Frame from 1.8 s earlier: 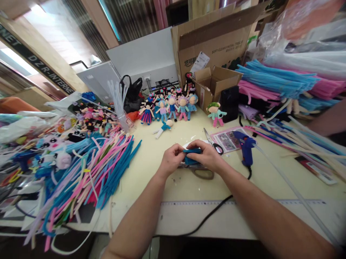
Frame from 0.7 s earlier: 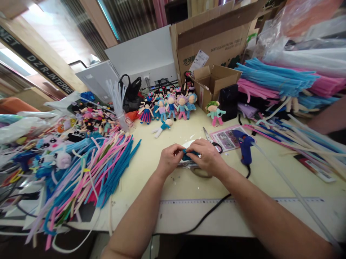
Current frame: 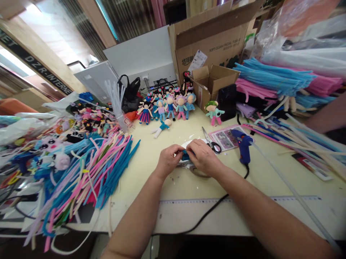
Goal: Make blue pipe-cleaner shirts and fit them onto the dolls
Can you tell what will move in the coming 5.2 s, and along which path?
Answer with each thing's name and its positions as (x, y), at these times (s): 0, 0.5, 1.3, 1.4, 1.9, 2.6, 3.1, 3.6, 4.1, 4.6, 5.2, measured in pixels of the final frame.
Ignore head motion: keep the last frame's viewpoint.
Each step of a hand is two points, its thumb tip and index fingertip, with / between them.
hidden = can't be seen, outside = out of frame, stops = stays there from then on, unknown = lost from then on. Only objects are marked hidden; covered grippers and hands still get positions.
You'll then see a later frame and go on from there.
blue pipe-cleaner shirt: (185, 154) (185, 154) (189, 155) (188, 157) (187, 160) (188, 158) (185, 160) (187, 154) (191, 152) (188, 148) (190, 144)
right hand: (189, 150)/(188, 154) (190, 149)/(189, 152) (188, 149)/(186, 147) (187, 151)/(185, 149) (188, 151)/(188, 154) (187, 150)/(187, 152) (186, 152)/(188, 157) (187, 148)/(186, 148) (189, 151)/(186, 143) (185, 148)/(188, 151) (186, 148)/(186, 145)

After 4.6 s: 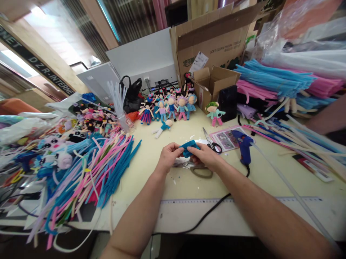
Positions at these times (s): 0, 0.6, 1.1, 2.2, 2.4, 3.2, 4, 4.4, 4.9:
left hand: (185, 148)/(182, 150) (186, 149)/(183, 147) (188, 154)/(187, 151) (189, 153)/(184, 153) (190, 153)/(185, 152) (188, 151)/(185, 154) (186, 148)/(181, 153) (188, 151)/(186, 146) (175, 139)/(176, 140)
right hand: (186, 148)/(189, 151) (187, 148)/(188, 145) (189, 145)/(189, 147) (188, 148)/(187, 147) (189, 147)/(187, 147) (189, 144)/(189, 145) (191, 145)/(198, 150) (190, 148)/(194, 150) (192, 143)/(190, 143)

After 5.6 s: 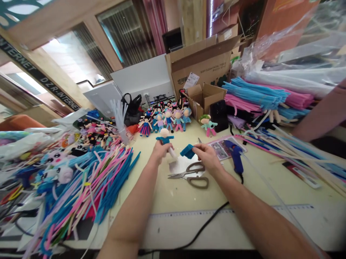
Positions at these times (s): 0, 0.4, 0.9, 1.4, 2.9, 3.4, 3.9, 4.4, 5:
blue pipe-cleaner shirt: (188, 151) (187, 162) (185, 164) (187, 160) (186, 159) (185, 162) (185, 164) stops
bald doll with blue torso and white legs: (165, 141) (177, 157) (173, 159) (172, 158) (189, 179) stops
left hand: (171, 144)/(169, 143) (182, 161)/(179, 157) (181, 162)/(178, 162) (182, 161)/(179, 159) (182, 164)/(179, 161) (180, 161)/(182, 161) (179, 165)/(181, 165) (179, 166)/(179, 167) (177, 165)/(177, 168)
right hand: (192, 148)/(192, 149) (186, 155)/(187, 157) (185, 159)/(182, 156) (190, 158)/(187, 152) (185, 163)/(187, 161) (185, 165)/(185, 162) (187, 168)/(186, 165) (187, 169)/(187, 166) (186, 170)/(187, 168)

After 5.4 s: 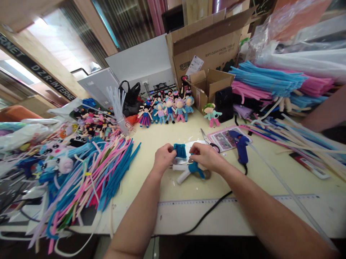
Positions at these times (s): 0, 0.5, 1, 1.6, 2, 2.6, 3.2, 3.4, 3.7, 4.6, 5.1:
bald doll with blue torso and white legs: (194, 168) (194, 168) (184, 154) (186, 157) (186, 157) (188, 158) stops
left hand: (174, 152)/(173, 154) (180, 152)/(181, 154) (174, 147)/(174, 149) (177, 150)/(177, 152) (180, 152)/(180, 153) (179, 153)/(177, 153) (180, 152)/(179, 153) (178, 153)/(179, 153) (178, 153)/(177, 153) (180, 155)/(182, 153) (180, 154)/(181, 152)
right hand: (191, 157)/(190, 154) (186, 154)/(184, 150) (180, 154)/(187, 150) (183, 156)/(183, 151) (184, 156)/(183, 151) (187, 156)/(184, 149) (188, 155)/(185, 149) (188, 155)/(184, 149) (187, 156)/(184, 150) (186, 154)/(188, 153) (187, 153)/(190, 153)

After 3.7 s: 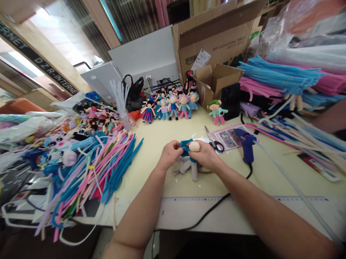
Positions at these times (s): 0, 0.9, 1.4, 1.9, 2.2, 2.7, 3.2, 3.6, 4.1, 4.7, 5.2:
left hand: (181, 150)/(180, 150) (184, 152)/(185, 150) (183, 150)/(184, 149) (185, 150)/(186, 146) (185, 149)/(186, 146) (184, 149)/(187, 145) (184, 148)/(187, 146) (185, 146)/(188, 146) (185, 147)/(187, 147) (185, 147)/(189, 145) (187, 145)/(187, 137)
right hand: (191, 153)/(188, 147) (189, 151)/(192, 150) (191, 150)/(194, 150) (190, 150)/(194, 151) (191, 150)/(195, 151) (190, 150)/(193, 150) (191, 149)/(195, 150) (192, 150)/(196, 150) (192, 150)/(195, 150) (193, 152)/(192, 146) (192, 148)/(190, 140)

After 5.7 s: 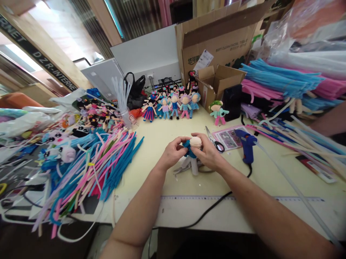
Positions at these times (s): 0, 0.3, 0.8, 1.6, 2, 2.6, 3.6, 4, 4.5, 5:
left hand: (189, 150)/(191, 140) (191, 148)/(192, 140) (189, 148)/(189, 144) (188, 140)/(190, 141) (189, 142)/(184, 143) (188, 146)/(187, 148) (193, 145)/(188, 145) (189, 144)/(185, 145) (188, 145)/(186, 146) (186, 143)/(183, 145)
right hand: (193, 147)/(192, 138) (193, 145)/(192, 140) (192, 145)/(193, 143) (194, 144)/(192, 137) (195, 141)/(196, 137) (194, 143)/(195, 133) (195, 140)/(197, 131) (190, 147)/(195, 150) (192, 147)/(196, 150) (189, 150)/(195, 153)

